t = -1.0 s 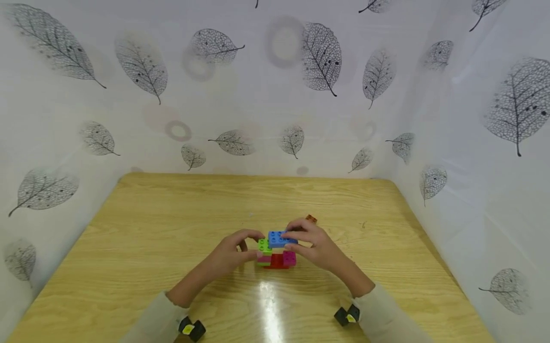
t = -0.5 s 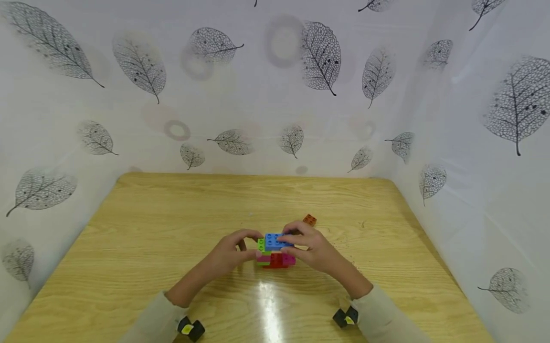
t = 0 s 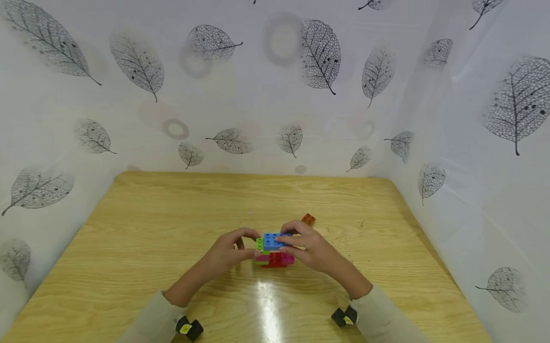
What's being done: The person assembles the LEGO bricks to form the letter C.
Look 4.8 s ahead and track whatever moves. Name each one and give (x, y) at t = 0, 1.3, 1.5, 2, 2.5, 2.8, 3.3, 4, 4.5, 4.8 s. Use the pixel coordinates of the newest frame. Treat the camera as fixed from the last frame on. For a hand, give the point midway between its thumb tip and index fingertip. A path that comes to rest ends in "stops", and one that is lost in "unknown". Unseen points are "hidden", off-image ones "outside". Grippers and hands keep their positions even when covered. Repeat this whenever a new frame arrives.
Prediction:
right hand: (278, 247) (277, 249) (280, 248) (282, 245) (301, 226) (311, 220) stops

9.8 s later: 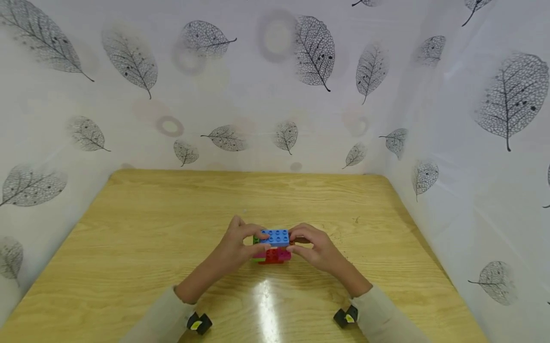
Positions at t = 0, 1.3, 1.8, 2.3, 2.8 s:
blue LEGO brick: (275, 237) (275, 238) (275, 238) (275, 236) (273, 223)
left hand: (269, 245) (266, 242) (256, 246) (256, 245) (256, 232)
right hand: (289, 247) (291, 246) (293, 247) (292, 245) (288, 230)

